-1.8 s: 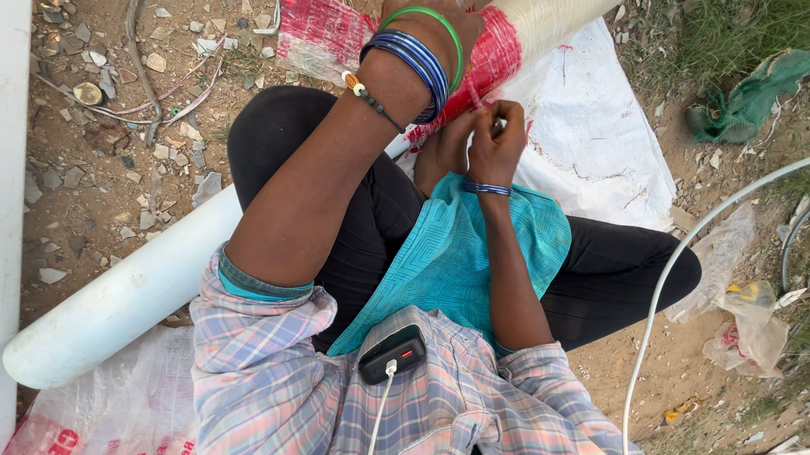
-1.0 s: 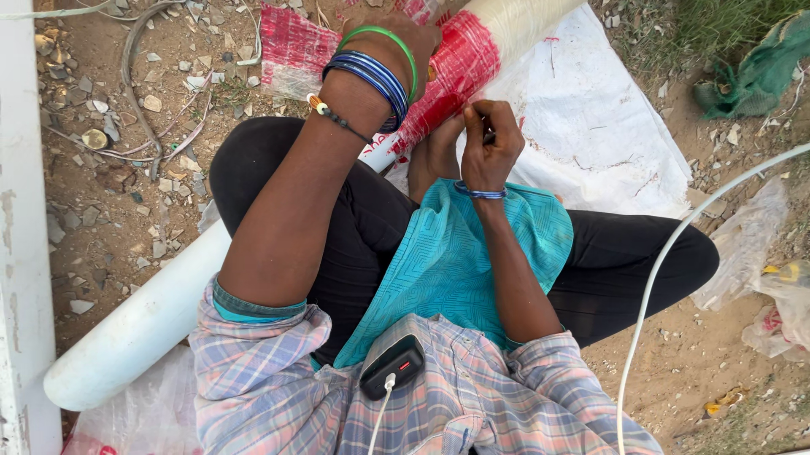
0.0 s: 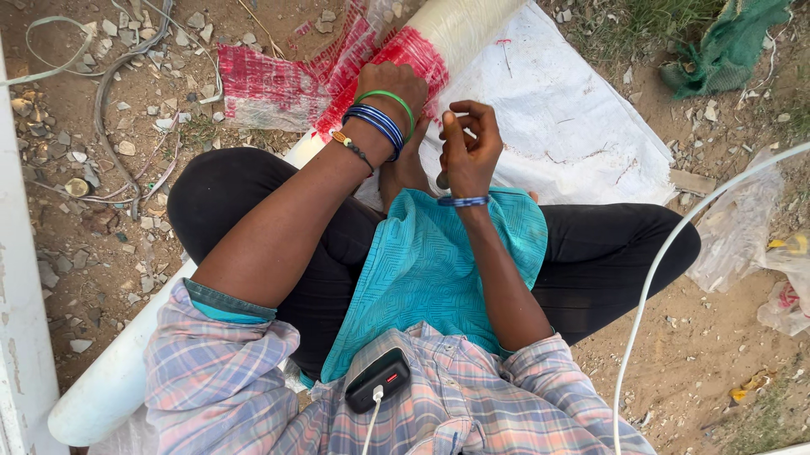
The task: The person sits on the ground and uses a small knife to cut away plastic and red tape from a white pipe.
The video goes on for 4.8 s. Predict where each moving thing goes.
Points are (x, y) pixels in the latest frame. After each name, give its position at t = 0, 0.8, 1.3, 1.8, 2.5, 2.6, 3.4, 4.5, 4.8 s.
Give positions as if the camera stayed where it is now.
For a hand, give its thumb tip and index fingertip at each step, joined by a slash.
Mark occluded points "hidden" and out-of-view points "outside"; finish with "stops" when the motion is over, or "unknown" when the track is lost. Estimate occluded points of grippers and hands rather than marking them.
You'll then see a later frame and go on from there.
white pipe with red tape band: (386, 82) (386, 92) (389, 89) (384, 91) (390, 93) (388, 90) (382, 90) (334, 81) (331, 78)
small knife: (445, 171) (475, 170) (441, 163) (414, 168) (421, 166) (418, 165) (418, 167) (457, 72) (463, 98)
clear plastic wrap with red print: (433, 111) (456, 114) (454, 103) (417, 127) (434, 123) (430, 123) (428, 122) (405, 121) (409, 119)
left hand: (415, 115)/(408, 95) (439, 141)/(433, 127) (358, 94)/(354, 71) (378, 114)/(366, 91) (376, 111)/(365, 96) (385, 96)/(373, 72) (434, 95)/(409, 14) (423, 36)/outside (425, 25)/outside
right hand: (446, 114)/(449, 114) (473, 142)/(472, 169) (422, 145)/(422, 115) (395, 160)/(387, 154) (399, 151)/(399, 141) (399, 154)/(398, 142) (401, 158)/(396, 144) (439, 42)/(449, 65) (451, 73)/(455, 100)

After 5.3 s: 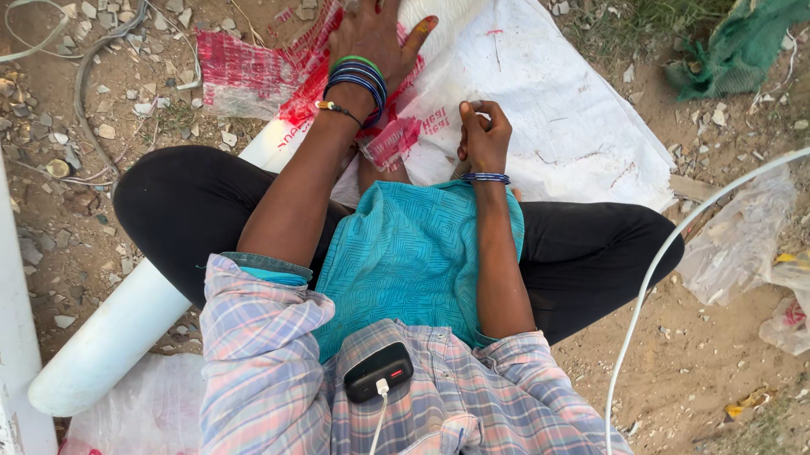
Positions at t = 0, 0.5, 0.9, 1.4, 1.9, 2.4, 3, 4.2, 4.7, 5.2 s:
white pipe with red tape band: (332, 78) (348, 86) (348, 86) (348, 86) (348, 86) (348, 86) (348, 86) (348, 82) (358, 84) (346, 83)
small knife: (468, 136) (491, 141) (501, 119) (477, 77) (486, 93) (483, 77) (497, 63) (470, 96) (437, 159) (430, 141)
clear plastic wrap with red print: (411, 129) (440, 131) (438, 124) (431, 123) (427, 125) (424, 129) (429, 134) (412, 138) (411, 131) (408, 121)
left hand: (430, 26)/outside (466, 109)/(448, 64) (432, 87)/(444, 74) (447, 90)/(452, 88) (436, 84)/(446, 84) (435, 92)/(453, 86) (432, 102)/(436, 97) (448, 14)/outside (358, 103)/(317, 72) (302, 36)/(292, 5)
right hand: (464, 104)/(465, 115) (512, 122)/(495, 130) (493, 132)/(491, 112) (482, 91)/(479, 73) (491, 101)/(488, 87) (488, 84)/(486, 69) (497, 74)/(500, 59) (450, 102)/(468, 115) (404, 165)/(422, 130) (405, 149)/(409, 143)

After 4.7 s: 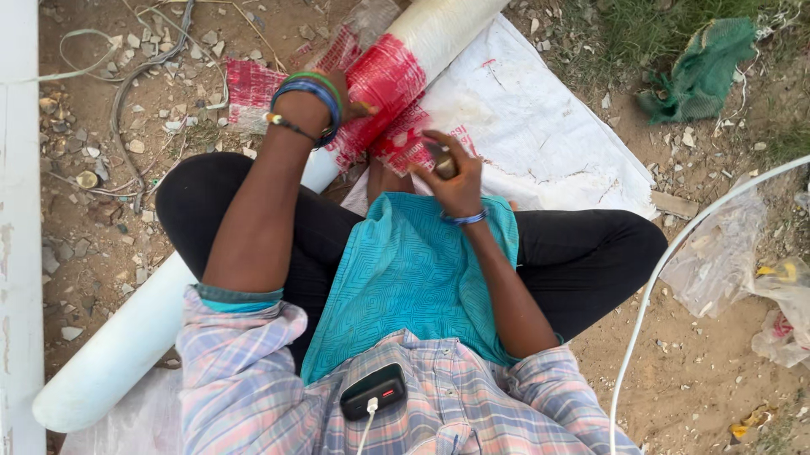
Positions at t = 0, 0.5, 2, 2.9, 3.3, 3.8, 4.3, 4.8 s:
white pipe with red tape band: (370, 99) (359, 96) (356, 95) (355, 91) (359, 91) (369, 84) (366, 82) (354, 81)
small knife: (442, 161) (435, 145) (390, 107) (496, 137) (492, 135) (485, 132) (479, 127) (482, 141)
clear plastic wrap with red print: (418, 136) (414, 132) (414, 132) (414, 132) (414, 132) (414, 132) (414, 132) (416, 107)
left hand: (369, 114)/(332, 88) (322, 54)/(316, 28) (317, 60)/(312, 60) (350, 97)/(339, 106) (365, 107)/(341, 127) (383, 91)/(341, 77) (377, 83)/(350, 68) (381, 117)/(375, 112)
right hand: (411, 165)/(428, 134) (412, 152)/(415, 149) (368, 114)/(376, 121) (477, 144)/(477, 148) (472, 142)/(474, 147) (474, 131)/(470, 144) (466, 132)/(465, 144) (470, 148)/(473, 153)

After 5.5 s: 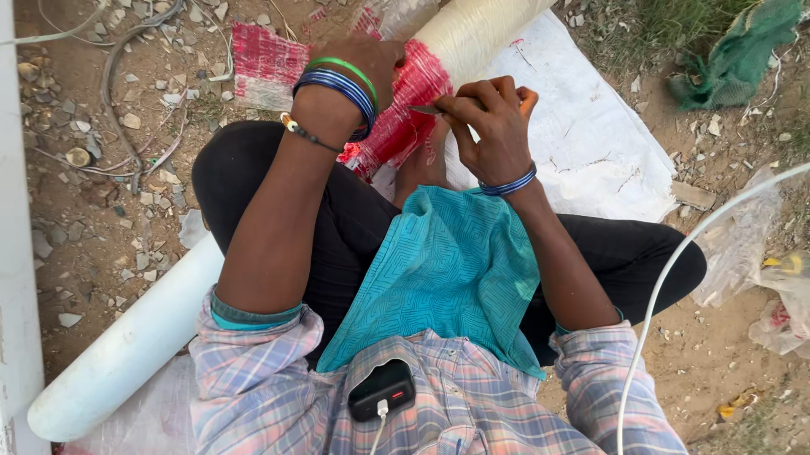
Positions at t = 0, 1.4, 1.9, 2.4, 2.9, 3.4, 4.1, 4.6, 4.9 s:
small knife: (440, 110) hidden (478, 81) (454, 91) (507, 50) (508, 60) (468, 77) (496, 123) (511, 148)
left hand: (380, 80)/(394, 53) (382, 85)/(390, 57) (376, 88)/(383, 55) (393, 71)/(393, 51) (387, 95)/(393, 65) (382, 87)/(389, 58) (384, 88)/(387, 56) (390, 89)/(394, 57) (381, 116)/(378, 77)

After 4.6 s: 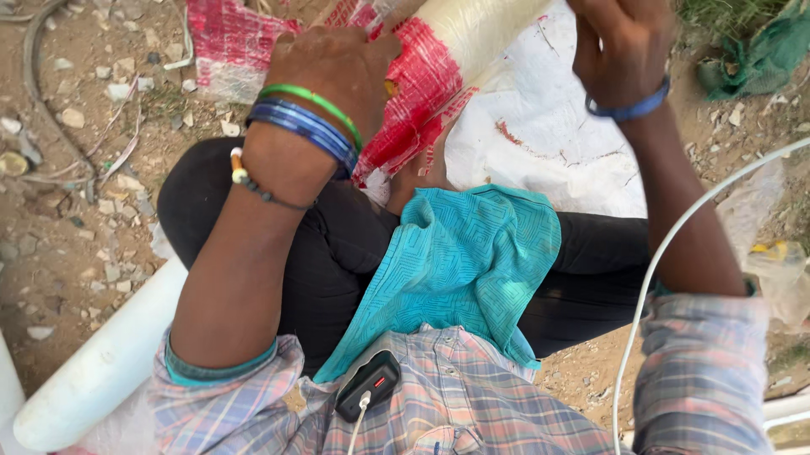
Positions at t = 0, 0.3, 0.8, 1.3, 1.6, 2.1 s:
white pipe with red tape band: (402, 99) (395, 105) (382, 103) (379, 104) (381, 112) (379, 116)
small knife: (502, 122) (518, 150) (499, 142) (490, 144) (490, 147) (494, 153)
left hand: (379, 85)/(384, 45) (370, 110)/(366, 62) (332, 134)/(325, 92) (352, 115)/(337, 82) (353, 106)/(348, 64) (369, 113)/(348, 77)
right hand: (587, 31)/(581, 32) (514, 145)/(515, 132) (491, 144)/(493, 132) (485, 145)/(484, 136) (486, 148)/(484, 139) (488, 152)/(487, 142)

